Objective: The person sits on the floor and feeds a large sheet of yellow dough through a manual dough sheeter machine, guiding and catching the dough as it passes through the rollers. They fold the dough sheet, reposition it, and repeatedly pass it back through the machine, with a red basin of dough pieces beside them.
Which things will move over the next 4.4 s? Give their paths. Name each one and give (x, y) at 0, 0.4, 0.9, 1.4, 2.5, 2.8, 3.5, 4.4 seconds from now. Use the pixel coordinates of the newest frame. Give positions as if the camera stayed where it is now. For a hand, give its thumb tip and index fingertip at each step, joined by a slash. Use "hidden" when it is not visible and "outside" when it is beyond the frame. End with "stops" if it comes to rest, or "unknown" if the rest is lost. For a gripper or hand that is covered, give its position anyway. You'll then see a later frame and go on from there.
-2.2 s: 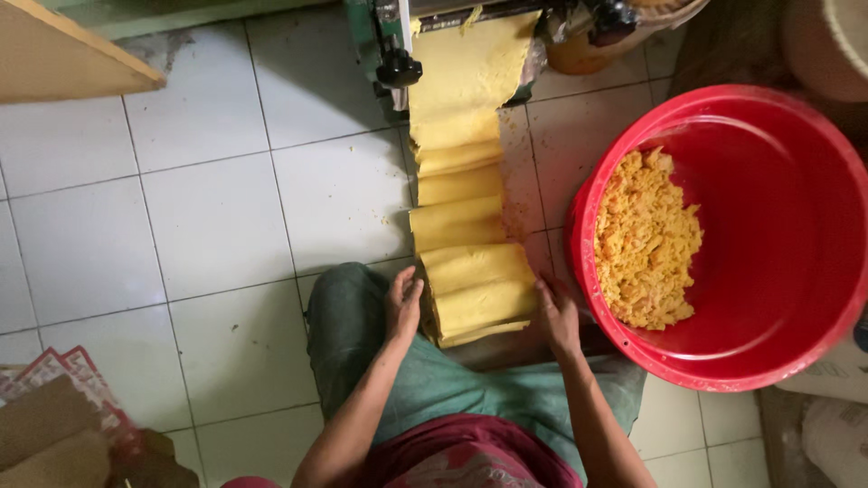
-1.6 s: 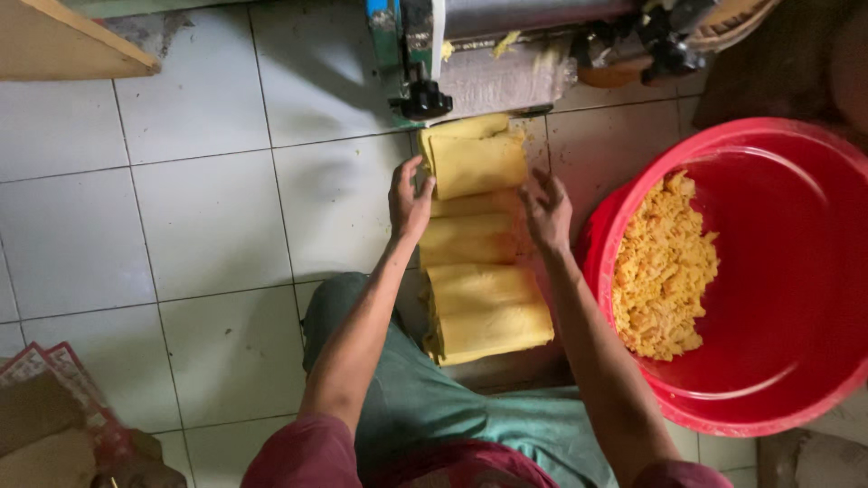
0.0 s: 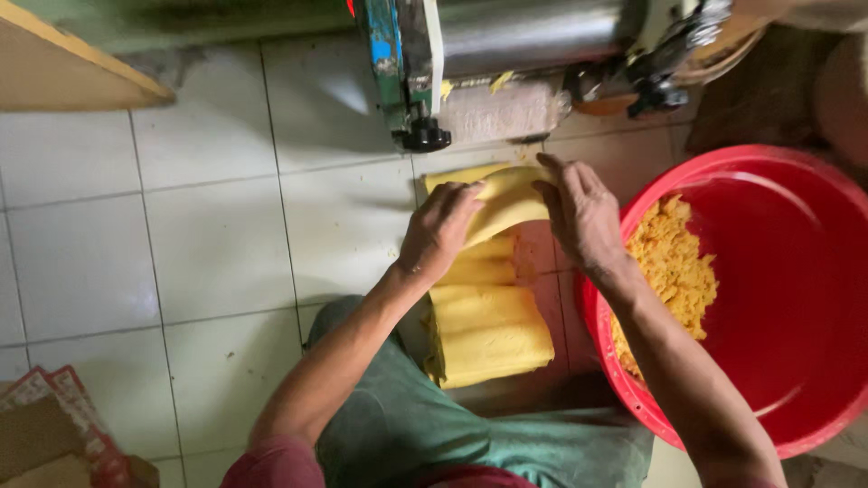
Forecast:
long yellow dough sheet: (483, 258) (487, 195) (480, 181) (482, 173) stops
handful of yellow dough crumbs: hidden hidden hidden hidden (619, 367) (618, 359) (668, 339) (754, 246)
left hand: (472, 209)/(479, 187) (493, 9)/outside outside (443, 34)/outside (608, 311)/(558, 315) (614, 311)/(560, 311) (672, 323)/(620, 308) (759, 220)/(687, 210)
right hand: (538, 190)/(537, 167) (605, 8)/outside unknown

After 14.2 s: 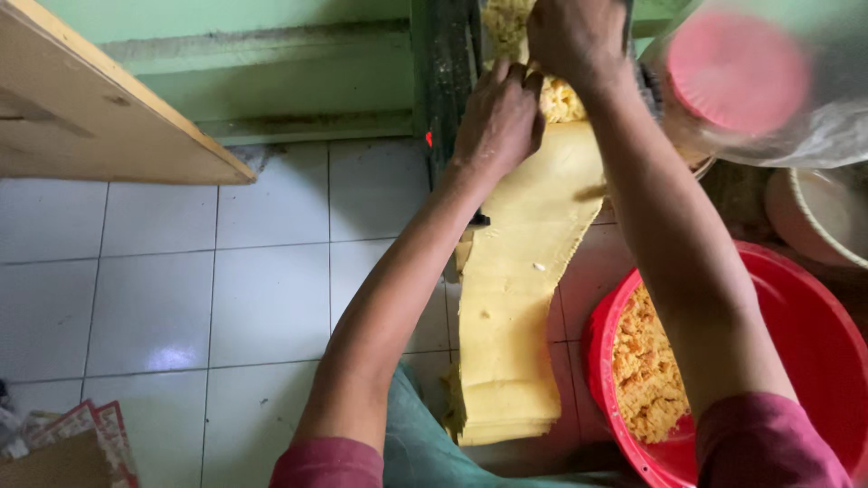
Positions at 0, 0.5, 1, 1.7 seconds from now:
handful of yellow dough crumbs: (545, 84) (564, 95) (542, 62) (527, 55)
left hand: (534, 110)/(531, 85) (524, 105)/(530, 62) (527, 115)/(523, 99) (533, 83)/(535, 61)

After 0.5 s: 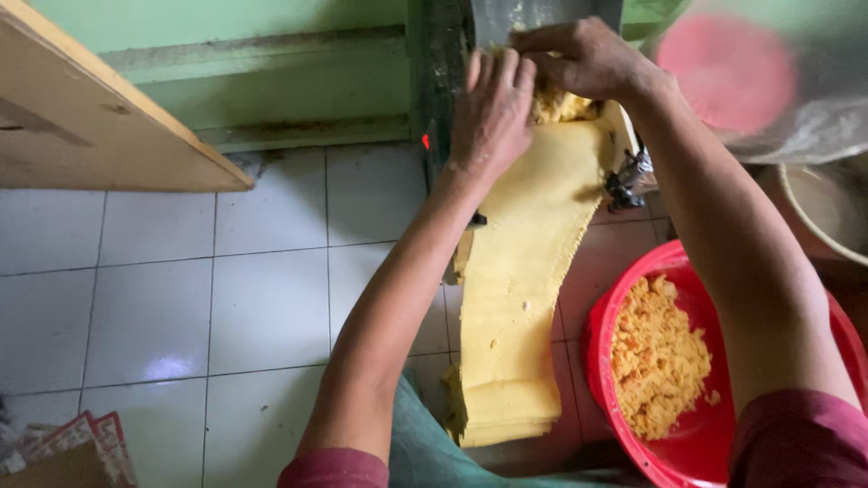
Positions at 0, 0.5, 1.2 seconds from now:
handful of yellow dough crumbs: (556, 98) (535, 66) (519, 59)
left hand: (518, 108)/(522, 66) (521, 117)/(516, 103) (526, 86)/(527, 66)
right hand: (528, 67)/(507, 41) (540, 117)/(551, 98) (538, 95)/(537, 72)

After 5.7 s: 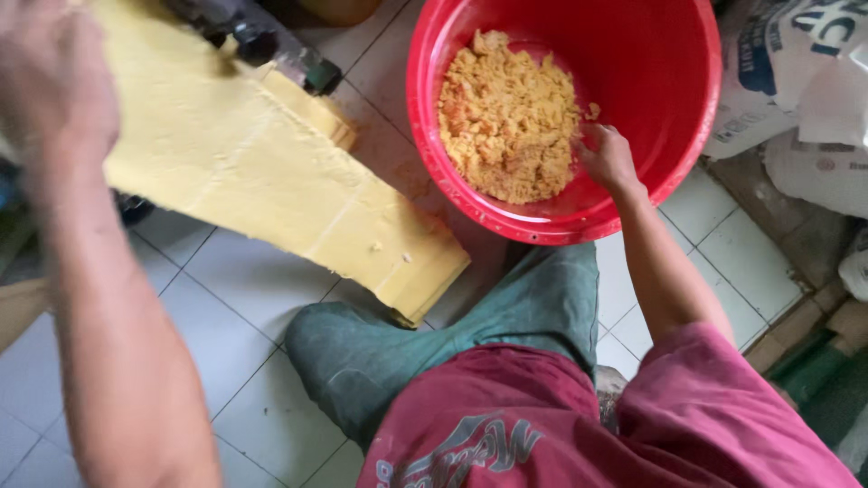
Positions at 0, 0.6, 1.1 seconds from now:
long yellow dough sheet: (264, 176) (243, 212) (243, 212)
handful of yellow dough crumbs: hidden (524, 165) (504, 173)
left hand: (80, 27)/(61, 0) (472, 140)/(437, 150) (485, 134)/(452, 151)
right hand: (570, 142)/(582, 123) (545, 68)/(550, 64) (496, 134)/(494, 140)

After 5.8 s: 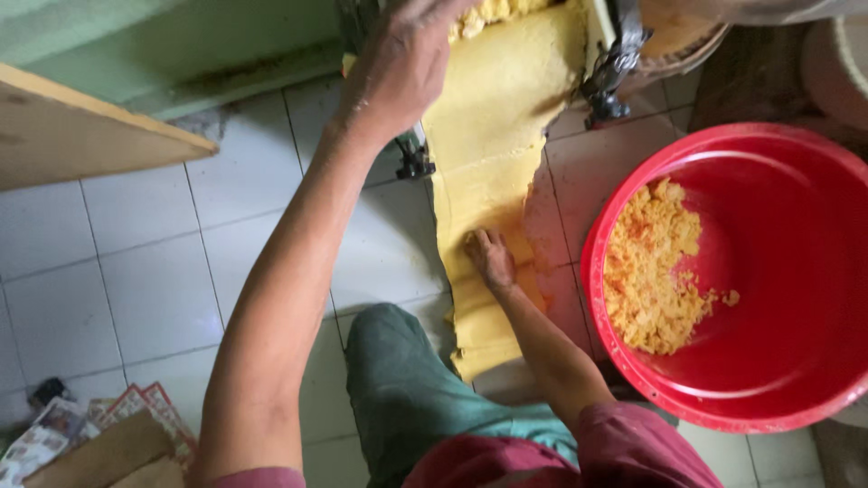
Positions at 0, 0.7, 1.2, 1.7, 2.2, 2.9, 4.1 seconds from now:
long yellow dough sheet: (488, 190) (489, 203) (477, 201) (464, 198) (450, 196) (493, 212) (496, 204)
handful of yellow dough crumbs: (495, 14) outside outside outside outside outside outside
left hand: (436, 36)/(456, 23) (438, 15)/outside unknown
right hand: (464, 237)/(467, 224) (529, 96)/(533, 96) unknown

